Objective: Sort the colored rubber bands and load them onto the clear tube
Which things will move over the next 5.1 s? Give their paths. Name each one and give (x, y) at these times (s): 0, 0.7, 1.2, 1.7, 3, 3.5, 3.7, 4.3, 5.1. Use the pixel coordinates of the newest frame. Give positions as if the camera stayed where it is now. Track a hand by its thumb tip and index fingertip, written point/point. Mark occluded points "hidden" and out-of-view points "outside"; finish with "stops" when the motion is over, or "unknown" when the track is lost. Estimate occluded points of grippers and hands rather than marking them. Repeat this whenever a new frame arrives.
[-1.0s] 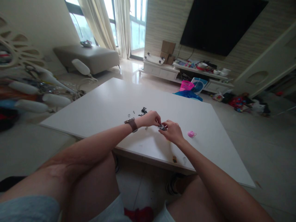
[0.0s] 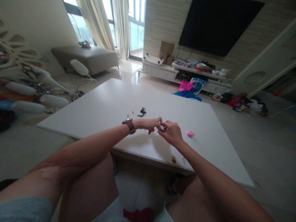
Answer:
few black rubber bands: (147, 121) (147, 121) (147, 121) (147, 121) (147, 122) (149, 123) (149, 122) (154, 123) (163, 123)
left hand: (162, 130)/(162, 125) (160, 119)/(160, 119) (166, 125)/(165, 122) (152, 118)/(153, 119) (147, 121)/(148, 122) (146, 123)/(147, 124) (147, 122)/(149, 123) (152, 123)/(156, 123) (162, 123)/(164, 124)
right hand: (159, 131)/(160, 127) (159, 126)/(161, 123) (159, 126)/(163, 124) (161, 125)/(165, 123) (163, 125)/(167, 123) (163, 126)/(167, 124) (163, 126)/(167, 124) (163, 126)/(167, 124) (162, 127)/(164, 126)

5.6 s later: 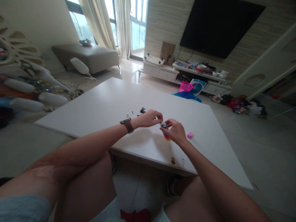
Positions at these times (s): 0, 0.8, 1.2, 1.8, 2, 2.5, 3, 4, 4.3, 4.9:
clump of black rubber bands: (142, 110) (142, 110) (142, 110) (143, 113) (146, 112) (158, 122) (161, 125) hidden hidden hidden
left hand: (161, 121)/(163, 123) (162, 118)/(163, 117) (142, 112)/(142, 107) (143, 114)/(145, 113) (146, 114)/(147, 112) (159, 125)/(161, 124) (159, 125)/(162, 126) (161, 126)/(162, 123) (162, 127)/(163, 126) (158, 121)/(158, 121)

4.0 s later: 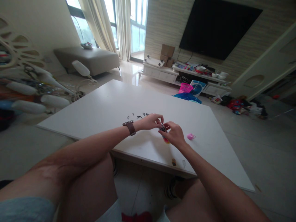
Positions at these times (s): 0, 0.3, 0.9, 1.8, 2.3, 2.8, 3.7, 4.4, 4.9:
small bunch of black rubber bands: hidden (144, 119) (144, 119) (144, 119) (144, 119) (144, 116) (159, 124) (161, 126) (162, 128)
left hand: (161, 127)/(163, 125) (162, 129)/(163, 127) (158, 123)/(159, 123) (162, 125)/(164, 124) (142, 119)/(145, 112) (145, 118)/(147, 116) (158, 124)/(159, 125) (161, 127)/(163, 127) (162, 127)/(163, 125)

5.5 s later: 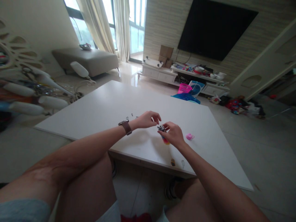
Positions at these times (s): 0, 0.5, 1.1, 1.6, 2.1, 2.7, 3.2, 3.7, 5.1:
small bunch of black rubber bands: hidden (146, 117) (146, 117) (146, 117) (147, 117) (161, 122) (162, 126) (163, 126) hidden
left hand: (156, 124)/(161, 123) (159, 130)/(168, 124) (153, 116)/(157, 113) (144, 121)/(148, 115) (147, 119)/(149, 118) (159, 124)/(158, 122) (160, 126)/(159, 125) (159, 124)/(159, 124) (159, 130)/(160, 134)

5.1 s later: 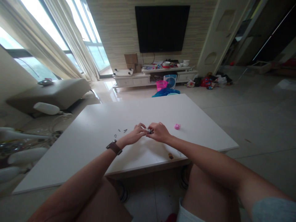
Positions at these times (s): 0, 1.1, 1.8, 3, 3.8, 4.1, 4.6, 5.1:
gathered black rubber bands: (125, 131) (125, 131) (125, 131) (126, 130) (119, 133) (121, 132) (137, 126) (138, 127)
left hand: (148, 133)/(150, 136) (115, 138)/(115, 134) (119, 132)/(120, 130) (125, 131)/(126, 131) (118, 135)/(117, 136) (120, 134)/(120, 134) (136, 127)/(136, 128) (138, 129)/(137, 129)

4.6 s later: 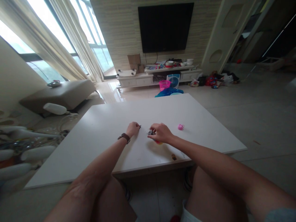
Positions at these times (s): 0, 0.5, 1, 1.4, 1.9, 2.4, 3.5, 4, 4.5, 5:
clear tube with colored rubber bands: (153, 134) (153, 134) (155, 131) (154, 132) (154, 131) (154, 131) (154, 132) (153, 132) (153, 132) (150, 128)
gathered black rubber bands: (140, 126) (141, 127) (146, 128) (151, 130) (151, 130) hidden hidden hidden hidden hidden
left hand: (139, 127)/(139, 128) (140, 129)/(140, 129) (145, 129)/(145, 130) (150, 131)/(151, 133) (150, 130)/(151, 131) (150, 132)/(151, 129) (147, 128)/(150, 125) (149, 130)/(151, 127) (149, 129)/(151, 128) (146, 131)/(148, 125)
right hand: (148, 137)/(151, 132) (148, 136)/(151, 132) (152, 134)/(153, 130) (151, 135)/(152, 131) (150, 135)/(152, 131) (150, 135)/(152, 131) (149, 135)/(151, 131) (149, 135)/(152, 131) (149, 135)/(151, 130) (149, 129)/(150, 125)

